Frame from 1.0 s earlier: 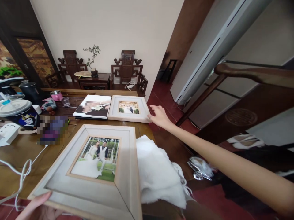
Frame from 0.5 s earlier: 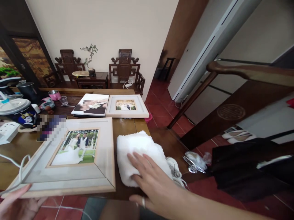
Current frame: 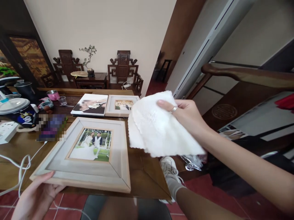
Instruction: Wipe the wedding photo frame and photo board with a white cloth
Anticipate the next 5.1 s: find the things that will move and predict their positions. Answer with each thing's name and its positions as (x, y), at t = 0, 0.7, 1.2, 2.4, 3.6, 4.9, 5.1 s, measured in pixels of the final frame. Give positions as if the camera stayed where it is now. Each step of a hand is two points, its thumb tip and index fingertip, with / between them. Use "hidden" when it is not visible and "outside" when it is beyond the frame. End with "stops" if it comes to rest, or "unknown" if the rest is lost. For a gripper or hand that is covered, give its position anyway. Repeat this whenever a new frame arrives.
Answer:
white cloth: (158, 127) (145, 121) (135, 122) (132, 121) (145, 163) (130, 127) (135, 154)
framed wedding photo of couple on green lawn: (91, 145) (102, 144) (101, 145) (104, 141) stops
left hand: (54, 175)/(51, 164) (75, 171)/(75, 163) (68, 170)/(67, 175) (79, 146)/(89, 140) (87, 143)/(91, 133) (84, 142)/(90, 134) (84, 142)/(90, 134)
right hand: (156, 103)/(164, 113) (152, 123)/(139, 126) (144, 130)/(128, 130) (130, 127)/(119, 130) (144, 183)/(122, 173) (134, 139)/(118, 135) (139, 180)/(114, 165)

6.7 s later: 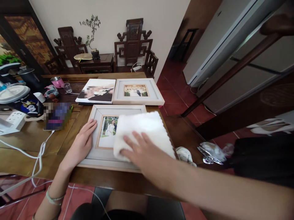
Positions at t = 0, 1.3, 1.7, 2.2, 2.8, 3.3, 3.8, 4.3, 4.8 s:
white cloth: (142, 136) (125, 113) (118, 142) (111, 119) (116, 146) (113, 137) (108, 103) (139, 104) (148, 109)
left hand: (92, 133)/(99, 123) (94, 134)/(100, 123) (95, 132)/(98, 122) (90, 132)/(92, 118) (95, 131)/(95, 120) (90, 131)/(93, 119) (94, 134)/(99, 125) (91, 134)/(100, 126) (92, 135)/(102, 127)
right hand: (141, 162)/(120, 151) (126, 127)/(109, 122) (119, 163)/(100, 160) (100, 138)/(96, 137) (115, 171)/(105, 172) (104, 160)/(97, 159) (104, 116)/(95, 114) (138, 114)/(127, 118) (147, 118)/(133, 120)

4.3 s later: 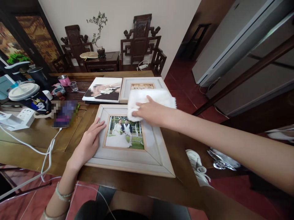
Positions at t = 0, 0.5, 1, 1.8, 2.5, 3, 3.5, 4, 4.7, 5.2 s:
white cloth: (150, 104) (159, 110) (182, 152) (180, 154) (149, 117) (138, 116) (149, 131) (144, 119) (138, 156) (137, 114)
right hand: (148, 114)/(136, 118) (158, 118)/(142, 120) (176, 177)/(157, 174) (180, 194)/(154, 176) (152, 137)/(130, 130) (158, 137)/(123, 127) (149, 158)/(131, 148) (145, 139)/(123, 128) (138, 193)/(115, 174) (138, 132)/(119, 125)

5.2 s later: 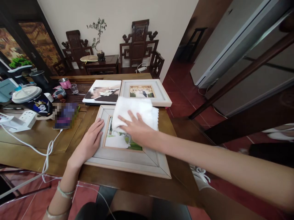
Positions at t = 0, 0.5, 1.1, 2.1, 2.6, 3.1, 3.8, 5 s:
white cloth: (135, 115) (131, 139) (128, 144) (122, 138) (139, 147) (137, 126) (135, 105) (162, 129)
left hand: (103, 132)/(107, 122) (101, 133)/(107, 122) (101, 132)/(106, 122) (98, 129)/(99, 115) (99, 131)/(107, 121) (102, 132)/(108, 123) stops
right hand: (136, 132)/(118, 126) (136, 160)/(111, 152) (133, 167)/(108, 163) (117, 165)/(106, 160) (142, 168)/(124, 174) unknown

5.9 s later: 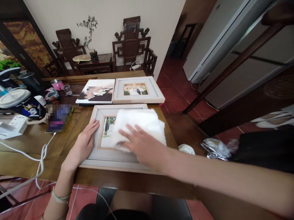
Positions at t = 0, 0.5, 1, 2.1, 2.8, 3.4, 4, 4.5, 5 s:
white cloth: (138, 130) (139, 146) (131, 113) (131, 113) (125, 109) (118, 142) (112, 130) (126, 136) (150, 147)
left hand: (94, 133)/(101, 124) (94, 133)/(102, 124) (94, 133)/(102, 124) (94, 133)/(101, 124) (94, 133)/(101, 124) (95, 132)/(100, 122) (88, 134)/(92, 116) (96, 131)/(97, 120) (98, 133)/(101, 122)
right hand: (139, 151)/(117, 142) (138, 178)/(118, 165) (138, 128)/(115, 124) (133, 130)/(115, 124) (130, 127)/(109, 122) (124, 161)/(100, 162) (103, 153)/(96, 148) unknown

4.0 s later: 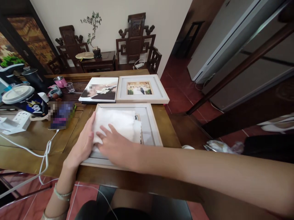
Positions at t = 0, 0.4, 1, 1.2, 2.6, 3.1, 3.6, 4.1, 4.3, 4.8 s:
white cloth: (116, 128) (130, 135) (155, 147) (186, 137) (171, 134) (158, 107) (149, 106) (141, 104) (145, 124) (139, 119)
left hand: (93, 132)/(96, 114) (100, 129)/(101, 118) (102, 131)/(105, 120) (103, 132)/(107, 121) (98, 131)/(105, 122) stops

